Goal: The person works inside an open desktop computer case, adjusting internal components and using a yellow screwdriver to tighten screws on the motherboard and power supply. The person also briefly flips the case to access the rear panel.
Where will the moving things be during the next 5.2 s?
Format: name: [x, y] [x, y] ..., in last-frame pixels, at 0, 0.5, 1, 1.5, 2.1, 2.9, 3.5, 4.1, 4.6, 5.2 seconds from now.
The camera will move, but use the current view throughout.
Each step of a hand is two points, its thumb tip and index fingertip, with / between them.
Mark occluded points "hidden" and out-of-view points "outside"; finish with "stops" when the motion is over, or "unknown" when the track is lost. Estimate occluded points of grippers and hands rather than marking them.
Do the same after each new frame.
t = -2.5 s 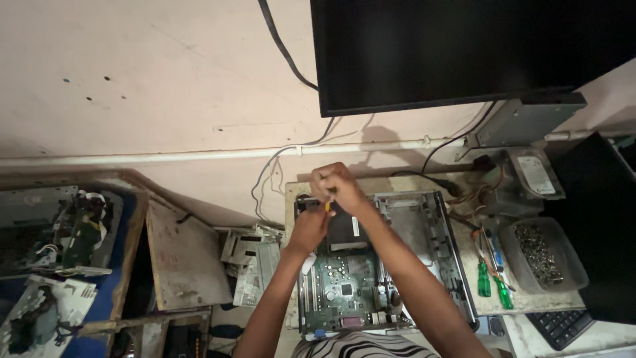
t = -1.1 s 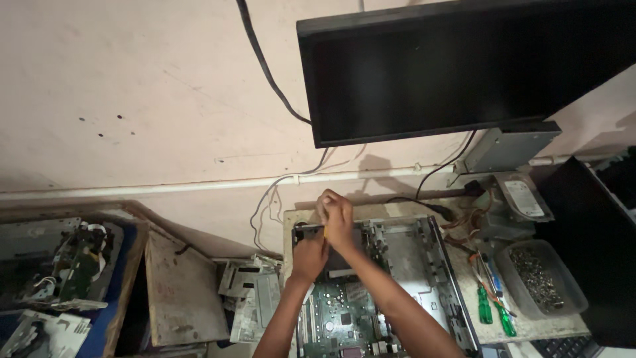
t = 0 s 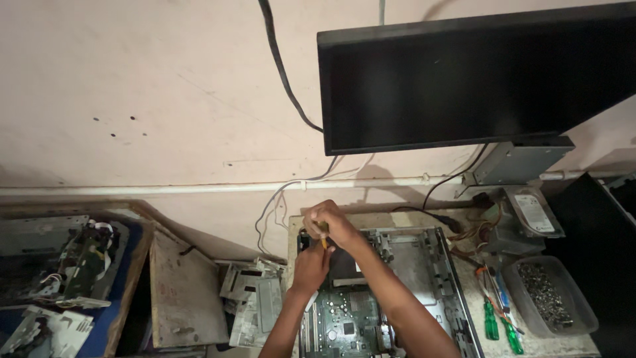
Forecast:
yellow screwdriver: [324, 242] [323, 239] [324, 236] [325, 232] [327, 236] [324, 225] [326, 229] [327, 233] [326, 239] hidden
right hand: [313, 214]/[323, 232] [309, 207]/[319, 224] [323, 195]/[321, 211] [316, 196]/[323, 213] [322, 198]/[323, 217] [326, 202]/[323, 220] [322, 206]/[322, 218] [326, 198]/[323, 207] [320, 205]/[325, 226] [318, 207]/[317, 219]

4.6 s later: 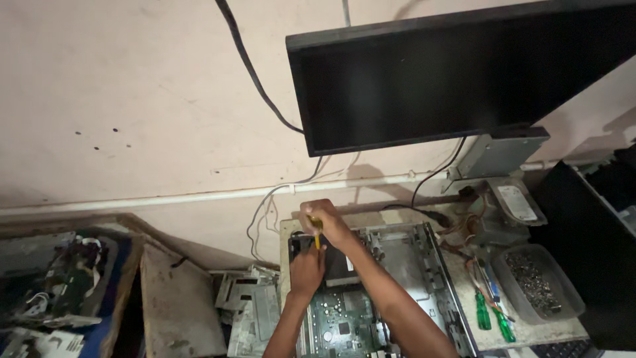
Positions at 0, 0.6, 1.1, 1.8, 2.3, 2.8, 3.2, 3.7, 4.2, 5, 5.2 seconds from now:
yellow screwdriver: [317, 240] hidden hidden [319, 232] [315, 226] [316, 225] [317, 235] stops
left hand: [325, 246]/[318, 249] [323, 251]/[318, 244] [324, 249]/[320, 243] [320, 238]/[322, 228] [318, 240]/[317, 234] [322, 240]/[316, 234] [315, 245]/[318, 236] [317, 239]/[311, 231] [317, 242]/[314, 240] [315, 250]/[319, 242] [313, 250]/[320, 240]
right hand: [308, 207]/[314, 226] [307, 208]/[307, 221] [308, 202]/[304, 213] [315, 203]/[317, 217] [314, 198]/[310, 214] [320, 199]/[316, 218] [308, 201]/[312, 222] [308, 196]/[306, 216] [305, 200]/[309, 221] [303, 213]/[313, 229] [301, 211]/[312, 225]

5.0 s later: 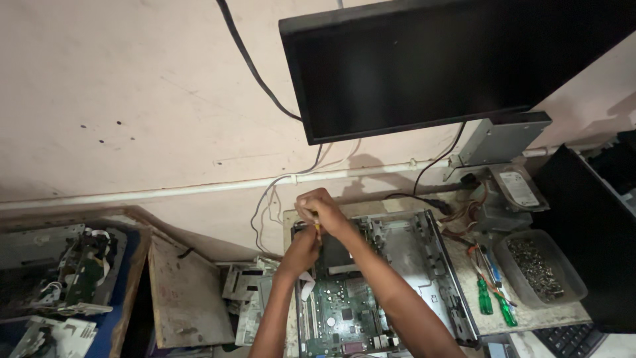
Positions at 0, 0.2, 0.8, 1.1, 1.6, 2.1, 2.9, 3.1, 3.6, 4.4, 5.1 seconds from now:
yellow screwdriver: [318, 227] [318, 225] [319, 224] [319, 224] [319, 222] [320, 220] [467, 212] [542, 253] [558, 292] [522, 309] [515, 316]
left hand: [318, 239]/[321, 232] [316, 239]/[322, 229] [324, 238]/[321, 231] [319, 235]/[320, 228] [325, 234]/[317, 224] [322, 231]/[318, 226] [368, 257]/[333, 230] [370, 259]/[338, 230] [367, 265]/[337, 232] [350, 284]/[340, 234] [347, 286]/[342, 236]
right hand: [304, 202]/[315, 217] [302, 200]/[314, 214] [307, 203]/[307, 212] [306, 204]/[314, 212] [311, 198]/[311, 206] [313, 190]/[314, 193] [501, 205]/[501, 195] [618, 234]/[608, 226] [622, 320]/[634, 327] [541, 353]/[553, 352] [529, 357]/[540, 352]

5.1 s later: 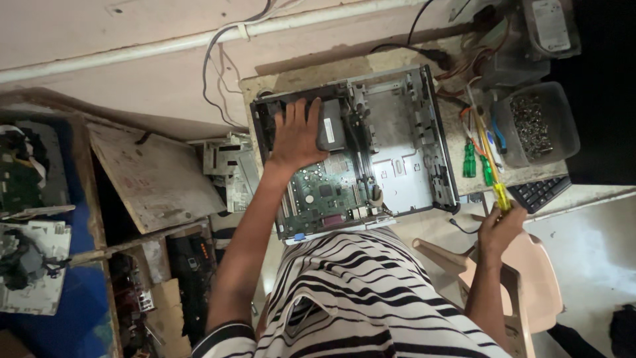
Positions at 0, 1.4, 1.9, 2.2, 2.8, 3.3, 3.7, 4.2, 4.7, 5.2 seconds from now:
yellow screwdriver: [494, 169] [472, 146] [473, 148] [470, 143] [472, 148] stops
CPU heatsink with black shroud: [320, 126] [318, 119] [318, 119] [319, 120] [321, 133] [321, 134] [311, 128] [300, 156] [288, 167] [255, 181]
left hand: [325, 156]/[316, 100] [320, 148]/[314, 95] [322, 148]/[315, 92] [321, 146]/[317, 92] [328, 162]/[320, 107] [321, 153]/[323, 120] [318, 156]/[281, 107] [264, 159]/[294, 143] [253, 168]/[285, 148] [228, 191]/[256, 154]
right hand: [497, 203]/[509, 198] [471, 179]/[490, 168] [489, 173]/[507, 163] [468, 160]/[477, 148] [385, 172]/[386, 159] [387, 175]/[385, 161] [383, 168]/[384, 155] [385, 171]/[386, 161] [384, 175]/[381, 166] [368, 188]/[371, 172]

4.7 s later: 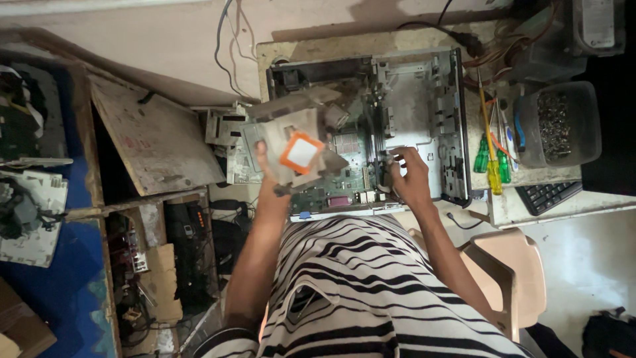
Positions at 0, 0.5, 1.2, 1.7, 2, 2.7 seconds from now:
CPU heatsink with black shroud: [298, 142] [264, 154] [246, 149] [247, 147] [251, 143] [300, 151]
left hand: [260, 141]/[296, 123] [233, 162]/[265, 127] [251, 139]/[271, 120] [238, 144]/[269, 121] [223, 157]/[271, 121] [269, 144]/[293, 134]
right hand: [394, 161]/[392, 152] [377, 173]/[381, 158] [400, 164]/[398, 150] [405, 162]/[406, 148] [390, 166]/[396, 149] [349, 187]/[377, 126]

